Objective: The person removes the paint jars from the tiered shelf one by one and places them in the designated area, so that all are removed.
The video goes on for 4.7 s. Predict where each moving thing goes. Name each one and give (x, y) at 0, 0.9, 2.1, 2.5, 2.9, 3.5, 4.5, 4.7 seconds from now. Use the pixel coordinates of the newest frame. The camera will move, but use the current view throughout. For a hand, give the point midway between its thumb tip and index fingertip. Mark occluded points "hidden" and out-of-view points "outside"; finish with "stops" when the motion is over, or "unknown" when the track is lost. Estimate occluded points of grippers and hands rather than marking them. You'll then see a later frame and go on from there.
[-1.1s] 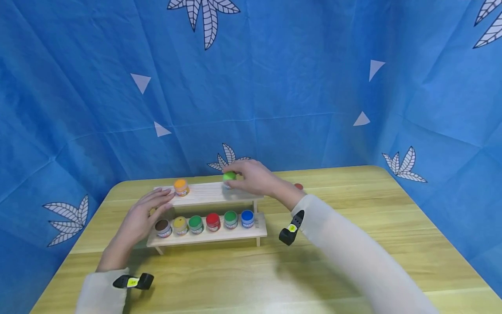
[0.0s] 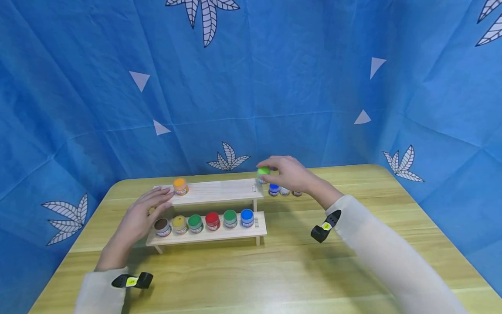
light green paint jar: (263, 174) (292, 176) (311, 184) (310, 187) stops
right hand: (260, 172) (289, 174) (308, 181) (307, 184) (307, 184) (306, 179) (271, 178) (261, 179)

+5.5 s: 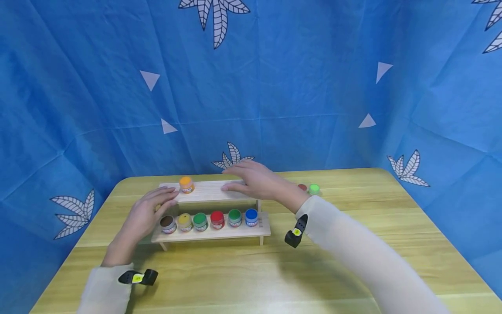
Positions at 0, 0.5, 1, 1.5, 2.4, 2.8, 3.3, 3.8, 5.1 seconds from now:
orange paint jar: (187, 184) (187, 184) (187, 184) (186, 184) (199, 187) (210, 186) (228, 183) (251, 180) (303, 181)
right hand: (225, 181) (204, 181) (191, 179) (186, 182) (196, 186) (206, 185) (225, 185) (247, 180) (300, 179)

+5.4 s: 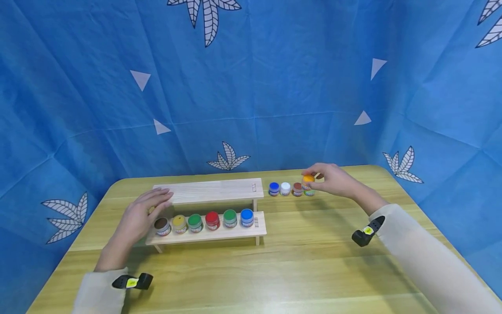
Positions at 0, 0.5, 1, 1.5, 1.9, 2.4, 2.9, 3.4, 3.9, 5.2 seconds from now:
orange paint jar: (308, 181) (322, 184) (326, 187) stops
right hand: (305, 179) (318, 183) (323, 186) (321, 186) (320, 186) (319, 183) (310, 185) (292, 193) (275, 202) (246, 217)

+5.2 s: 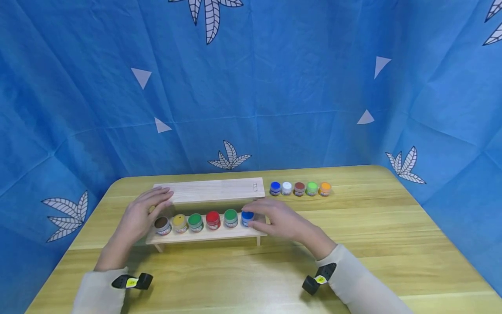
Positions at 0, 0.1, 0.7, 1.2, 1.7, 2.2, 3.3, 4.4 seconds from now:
sky blue paint jar: (248, 218) (248, 218) (249, 219) (250, 220) (254, 220) (268, 212) (311, 185) (341, 185)
right hand: (247, 216) (247, 217) (246, 218) (246, 219) (251, 218) (264, 211) (308, 182) (337, 181)

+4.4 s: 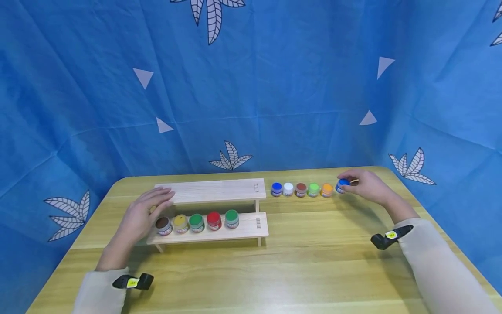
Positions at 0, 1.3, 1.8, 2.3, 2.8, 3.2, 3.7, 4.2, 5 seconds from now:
right hand: (339, 182) (338, 184) (334, 184) (309, 195) (285, 206) (267, 210) (246, 214) (233, 216) (229, 223)

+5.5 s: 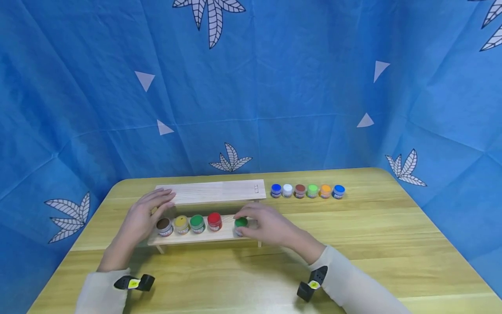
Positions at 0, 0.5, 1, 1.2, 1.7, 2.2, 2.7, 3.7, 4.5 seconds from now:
dark green paint jar: (241, 226) (258, 222) (269, 216) (273, 213) (278, 209) stops
right hand: (238, 224) (254, 220) (266, 214) (269, 211) (274, 207) (276, 206) (277, 208) (277, 203) (257, 214)

